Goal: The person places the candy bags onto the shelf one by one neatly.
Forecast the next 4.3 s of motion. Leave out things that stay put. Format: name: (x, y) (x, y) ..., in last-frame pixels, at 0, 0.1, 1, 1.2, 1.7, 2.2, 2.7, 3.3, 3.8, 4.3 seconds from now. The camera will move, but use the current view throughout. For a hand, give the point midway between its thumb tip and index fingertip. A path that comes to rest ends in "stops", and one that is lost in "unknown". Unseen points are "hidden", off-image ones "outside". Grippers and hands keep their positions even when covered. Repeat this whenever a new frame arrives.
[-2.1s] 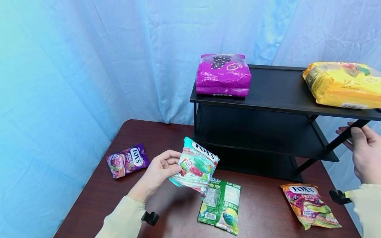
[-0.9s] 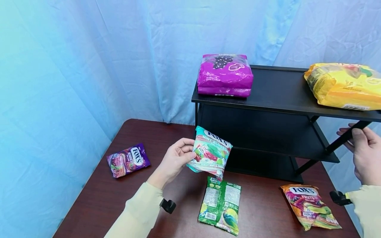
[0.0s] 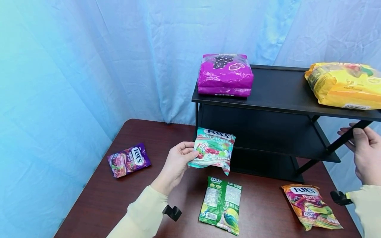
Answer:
teal Fox's mint candy bag: (213, 150) (213, 149) (214, 147) (214, 146) (215, 143) (215, 135) (215, 131) (217, 129) (218, 125) (218, 124)
left hand: (199, 148) (199, 148) (200, 148) (201, 150) (203, 150) (204, 143) (205, 139) (213, 144) (214, 144) (210, 144)

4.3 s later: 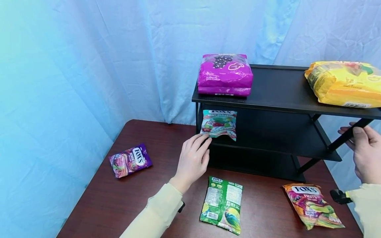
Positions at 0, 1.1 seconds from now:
left hand: (210, 144) (193, 115)

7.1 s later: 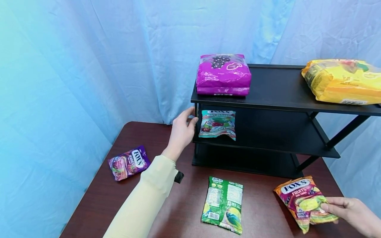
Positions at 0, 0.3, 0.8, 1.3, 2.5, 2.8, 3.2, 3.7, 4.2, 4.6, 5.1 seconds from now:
orange Fox's fruits candy bag: (304, 202) (303, 200) (302, 196) (304, 189) (316, 168) (316, 162) (315, 160) (314, 156) (313, 151) (312, 150) (311, 148)
right hand: (317, 202) (318, 200) (319, 195) (327, 188) (336, 171) (335, 166) (335, 165) (336, 162) (344, 156) (332, 157) (325, 161)

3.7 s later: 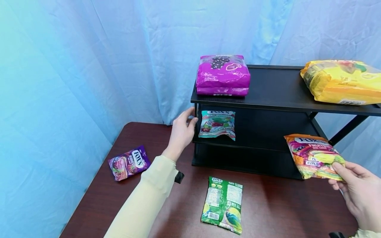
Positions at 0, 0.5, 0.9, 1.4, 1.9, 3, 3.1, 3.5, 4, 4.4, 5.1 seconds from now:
orange Fox's fruits candy bag: (314, 156) (312, 151) (312, 150) (310, 148) (308, 146) (306, 143) (305, 142) (304, 137) (302, 135) (302, 134) (302, 131)
right hand: (335, 162) (343, 156) (331, 157) (324, 160) (312, 161) (311, 156) (310, 154) (305, 149) (295, 147) (293, 150) (292, 146)

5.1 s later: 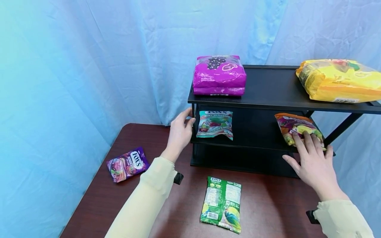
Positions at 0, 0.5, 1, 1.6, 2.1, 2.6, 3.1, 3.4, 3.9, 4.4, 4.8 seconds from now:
left hand: (195, 112) (194, 114) (186, 128) (163, 144) (147, 152) (139, 154) (131, 158) (130, 160) (130, 161) (127, 165) (122, 168)
right hand: (289, 144) (299, 152) (336, 143) (347, 129) (345, 127) (341, 126) stops

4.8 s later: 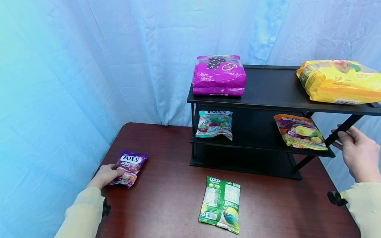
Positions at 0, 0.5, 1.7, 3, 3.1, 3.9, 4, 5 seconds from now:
small purple Fox's berries candy bag: (127, 169) (127, 170) (138, 169) (165, 168) (167, 169) (186, 176) (188, 176) (199, 173)
left hand: (121, 168) (120, 172) (129, 167) (154, 165) (157, 166) (176, 171) (178, 171) (191, 169)

